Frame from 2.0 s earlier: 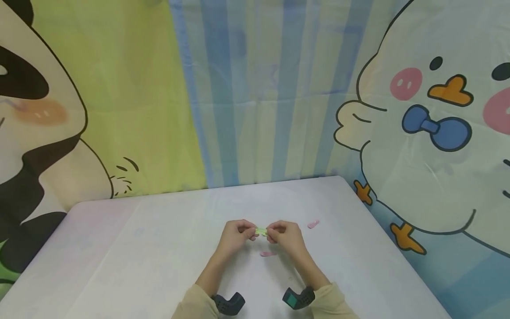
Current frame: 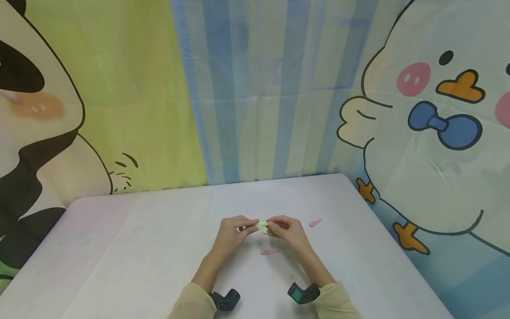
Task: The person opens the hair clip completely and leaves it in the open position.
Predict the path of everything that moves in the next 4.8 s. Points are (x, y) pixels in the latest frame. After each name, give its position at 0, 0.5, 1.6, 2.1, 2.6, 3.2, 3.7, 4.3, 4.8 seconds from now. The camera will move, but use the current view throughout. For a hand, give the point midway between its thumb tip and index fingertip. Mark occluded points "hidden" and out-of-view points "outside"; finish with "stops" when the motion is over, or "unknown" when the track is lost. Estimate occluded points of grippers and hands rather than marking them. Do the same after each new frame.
light green hair clip: (262, 223) (263, 222) (265, 225) (266, 226) (266, 219) stops
left hand: (256, 226) (256, 225) (257, 228) (258, 228) (259, 222) (261, 214) stops
right hand: (265, 224) (266, 225) (269, 228) (270, 228) (270, 221) stops

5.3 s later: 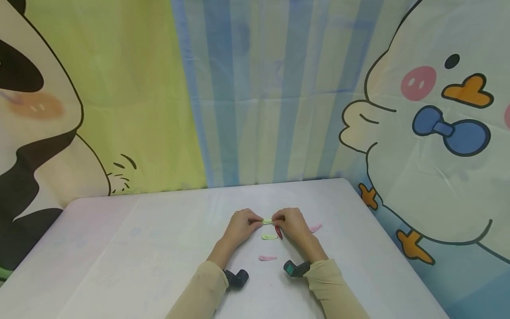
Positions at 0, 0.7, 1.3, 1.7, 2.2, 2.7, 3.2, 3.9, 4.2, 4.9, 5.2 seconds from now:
left hand: (260, 222) (260, 223) (260, 221) (261, 225) (265, 236) (263, 238) (262, 234) (260, 229) stops

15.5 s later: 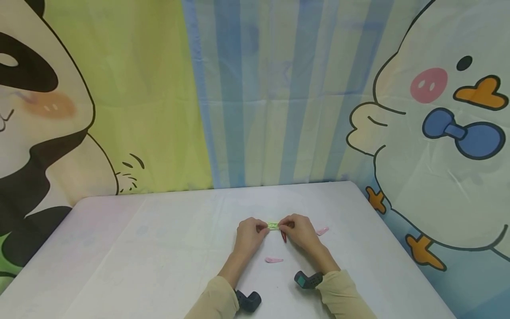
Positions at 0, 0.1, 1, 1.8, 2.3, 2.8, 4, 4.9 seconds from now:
dark red hair clip: (284, 236) (284, 236) (284, 234) (279, 235) (276, 238) (274, 238) (271, 233) (271, 232)
right hand: (278, 228) (279, 227) (285, 238) (283, 239) (279, 240) (276, 240) (274, 234) (272, 231)

